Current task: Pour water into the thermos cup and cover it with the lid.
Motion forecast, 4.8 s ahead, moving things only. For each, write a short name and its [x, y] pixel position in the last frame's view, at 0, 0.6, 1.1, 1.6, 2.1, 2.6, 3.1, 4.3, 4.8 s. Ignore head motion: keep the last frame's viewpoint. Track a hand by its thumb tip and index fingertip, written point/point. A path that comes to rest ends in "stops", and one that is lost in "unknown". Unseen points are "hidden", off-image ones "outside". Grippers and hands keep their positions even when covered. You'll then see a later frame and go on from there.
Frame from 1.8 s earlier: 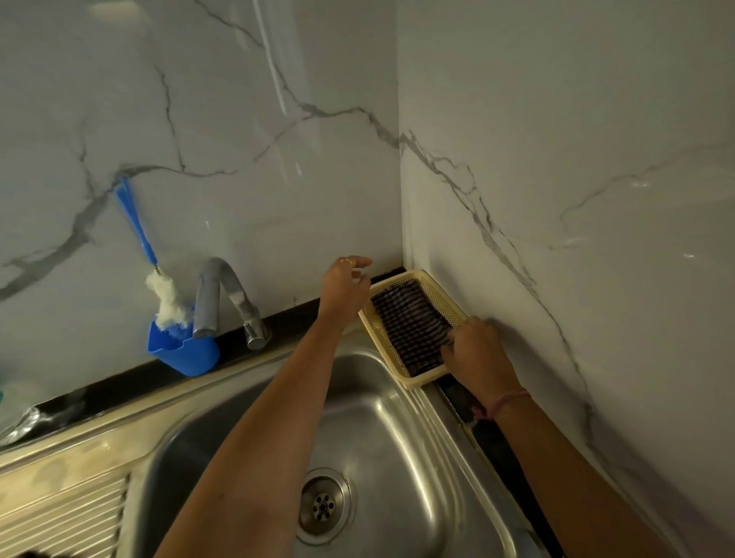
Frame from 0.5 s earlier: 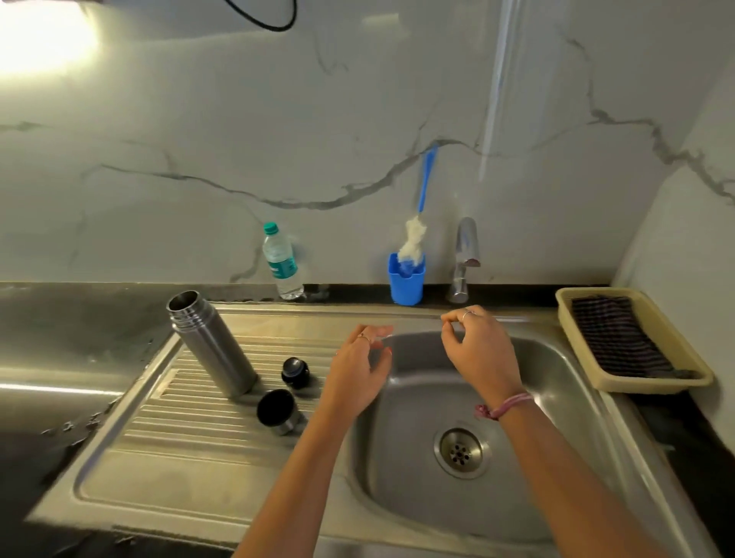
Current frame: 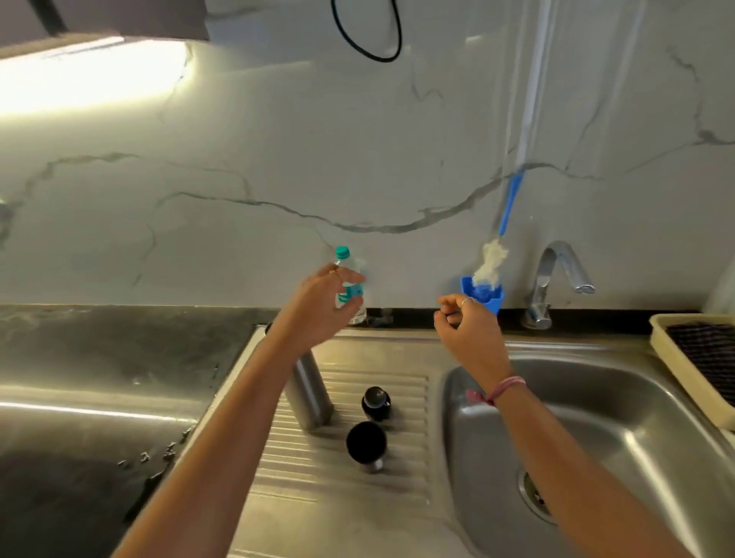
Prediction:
clear plastic water bottle with teal label: [350, 292] [350, 292] [349, 289] [348, 290] [353, 267] [403, 328] [435, 378] [468, 418] [478, 430]
teal plastic bottle cap: [342, 252] [342, 252] [346, 253] [343, 255] [347, 215] [395, 247] [431, 297] [418, 345] [381, 469]
left hand: [359, 297]/[361, 276] [313, 263]/[320, 245] [340, 262]/[348, 245] [339, 261]/[347, 245] [345, 221]/[354, 207] [398, 255]/[407, 229] [455, 297]/[435, 274] [447, 356]/[423, 328] [399, 489]/[387, 439]
right hand: [438, 312]/[440, 301] [351, 288]/[374, 271] [336, 293]/[363, 274] [335, 291]/[358, 277] [340, 267]/[364, 246] [383, 332]/[415, 295] [404, 382]/[427, 336] [442, 427]/[460, 381] [450, 436]/[468, 393]

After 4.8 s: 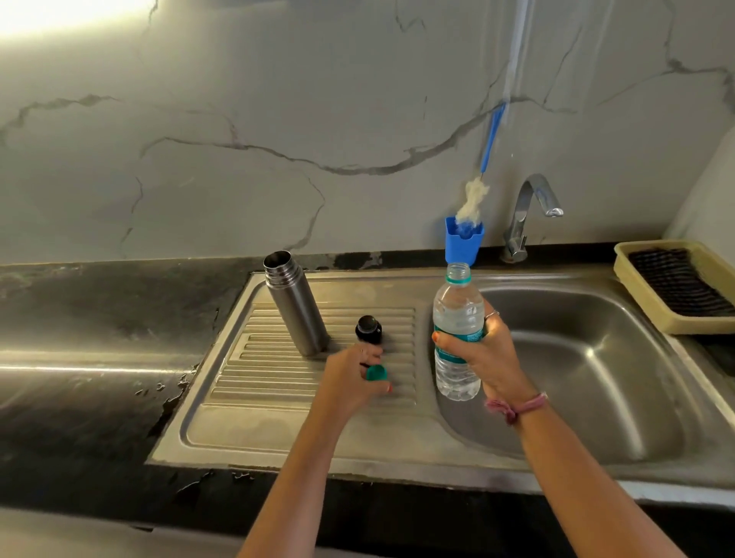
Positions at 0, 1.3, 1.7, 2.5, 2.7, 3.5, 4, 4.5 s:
clear plastic water bottle with teal label: [458, 337] [441, 325] [432, 319] [457, 309] [477, 306] [571, 302] [612, 280] [616, 274]
teal plastic bottle cap: [376, 373] [372, 431] stops
stainless steel thermos: [296, 305] [296, 305] [296, 303] [306, 272] [331, 260] [469, 307] [498, 319] [500, 324]
left hand: [392, 388]/[380, 351] [305, 312]/[258, 300] [322, 300]/[282, 284] [329, 269]/[293, 253] [355, 259]/[323, 239] [499, 317]/[467, 277] [532, 330]/[493, 288] [533, 333]/[492, 293]
right hand: [434, 339]/[450, 304] [421, 326]/[436, 295] [412, 320]/[426, 291] [438, 309]/[454, 280] [456, 306]/[472, 278] [542, 309]/[567, 266] [578, 304]/[591, 247] [584, 301]/[585, 237]

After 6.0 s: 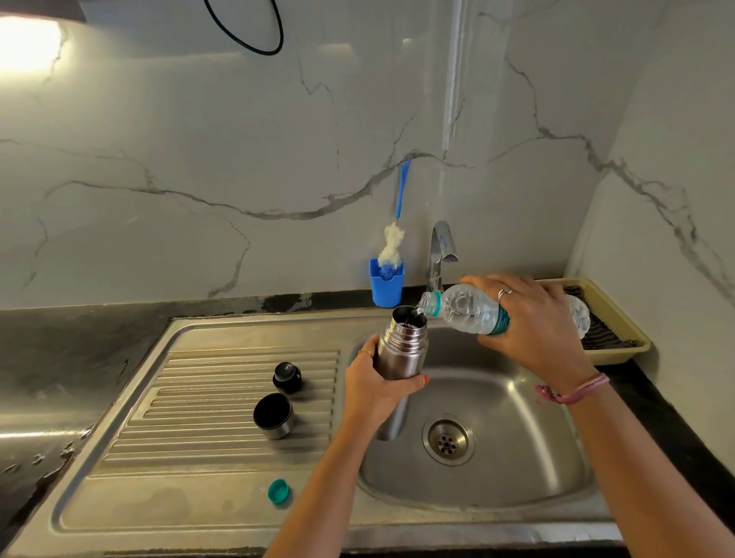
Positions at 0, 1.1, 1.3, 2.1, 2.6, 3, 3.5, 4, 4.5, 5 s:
clear plastic water bottle with teal label: [500, 312] [503, 310] [504, 309] [506, 305] [505, 305] [503, 306] [502, 303] [504, 299] [506, 296] [506, 293]
right hand: [475, 338]/[469, 280] [480, 335]/[470, 279] [481, 334]/[471, 277] [480, 329]/[472, 277] [479, 329]/[471, 275] [476, 329]/[469, 276] [476, 328]/[470, 274] [478, 326]/[472, 271] [481, 321]/[473, 270] [484, 314]/[471, 266]

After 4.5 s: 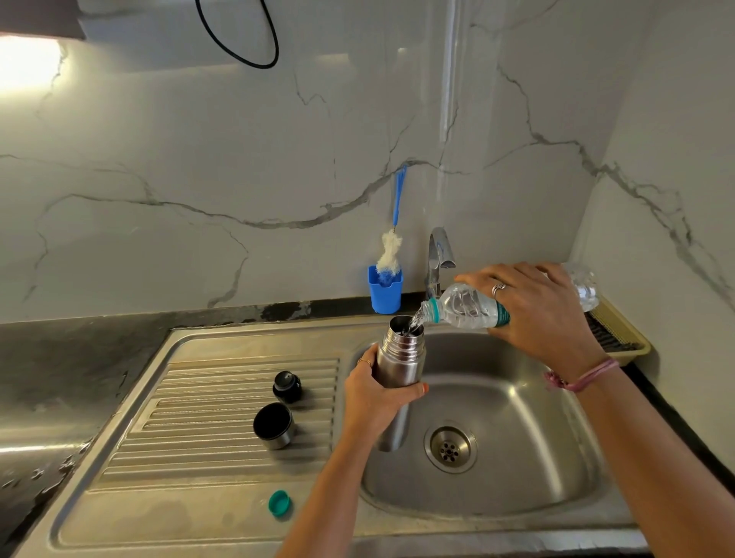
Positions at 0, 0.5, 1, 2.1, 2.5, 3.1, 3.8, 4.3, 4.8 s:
clear plastic water bottle with teal label: [503, 301] [504, 298] [506, 294] [508, 278] [505, 272] [502, 262] [483, 248] [465, 241] [433, 269]
stainless steel thermos: [399, 382] [398, 384] [399, 385] [402, 386] [406, 385] [409, 383] [400, 378] [384, 370] [344, 361]
left hand: [426, 388]/[390, 350] [425, 391]/[390, 353] [426, 392]/[389, 353] [430, 394]/[394, 348] [433, 394]/[399, 351] [435, 394]/[403, 351] [426, 388]/[395, 349] [412, 382]/[383, 343] [370, 370]/[345, 336]
right hand: [479, 327]/[470, 276] [482, 320]/[468, 272] [486, 318]/[466, 269] [491, 280]/[460, 263] [489, 270]/[455, 262] [495, 268]/[447, 259] [472, 265]/[425, 260] [453, 269]/[409, 254] [427, 274]/[394, 240]

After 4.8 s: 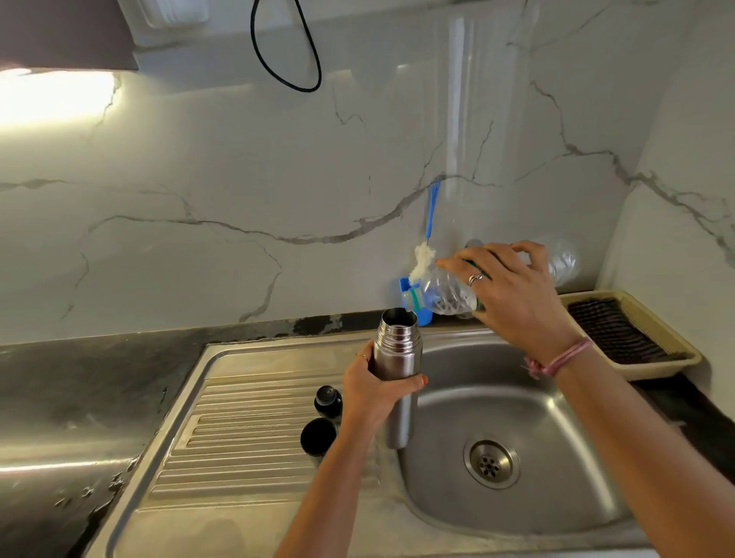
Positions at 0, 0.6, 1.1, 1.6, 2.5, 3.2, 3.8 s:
clear plastic water bottle with teal label: [488, 282] [400, 330] [388, 364] [389, 379] [392, 388] [390, 405] [396, 430]
stainless steel thermos: [397, 375] [303, 370] [244, 377] [245, 389] stops
left hand: [424, 384]/[396, 350] [331, 371]/[300, 342] [272, 375]/[242, 352] [273, 383]/[242, 363] [272, 384]/[238, 367] [276, 399]/[226, 373] [333, 507]/[309, 471]
right hand: [480, 288]/[448, 255] [373, 339]/[391, 290] [364, 369]/[384, 327] [367, 391]/[387, 347] [371, 401]/[391, 357] [366, 419]/[389, 373] [373, 445]/[393, 397]

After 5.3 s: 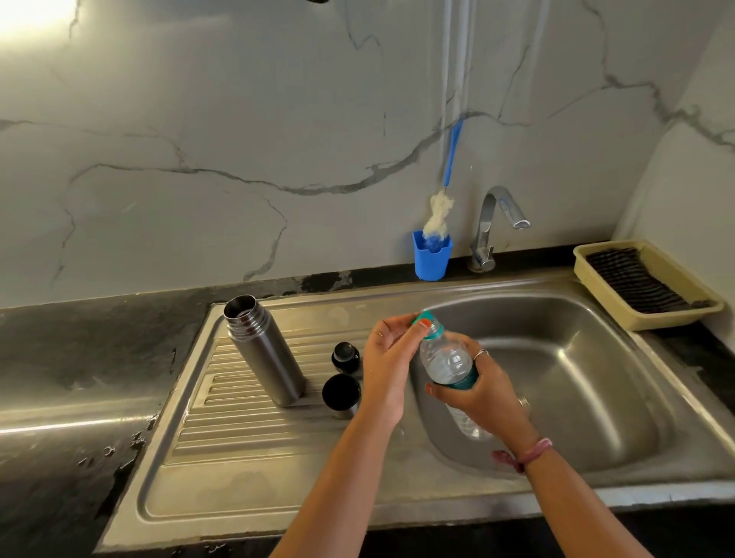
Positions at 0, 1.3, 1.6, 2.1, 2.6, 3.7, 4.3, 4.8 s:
clear plastic water bottle with teal label: [454, 374] [488, 399] [485, 395] [452, 346] [396, 287] [370, 278] stops
teal plastic bottle cap: [427, 324] [456, 314] [460, 309] [440, 282] [377, 245] [366, 241] stops
left hand: [429, 324]/[419, 319] [456, 315]/[462, 309] [455, 307]/[466, 302] [441, 276]/[440, 265] [378, 331]/[366, 313] [332, 395]/[329, 381] [303, 421]/[296, 408] [300, 386]/[252, 372]
right hand: [428, 389]/[443, 339] [463, 395]/[455, 363] [469, 390]/[451, 363] [451, 359]/[449, 328] [389, 297]/[401, 268] [367, 294]/[382, 266] [375, 354]/[388, 319] [353, 372]/[362, 340]

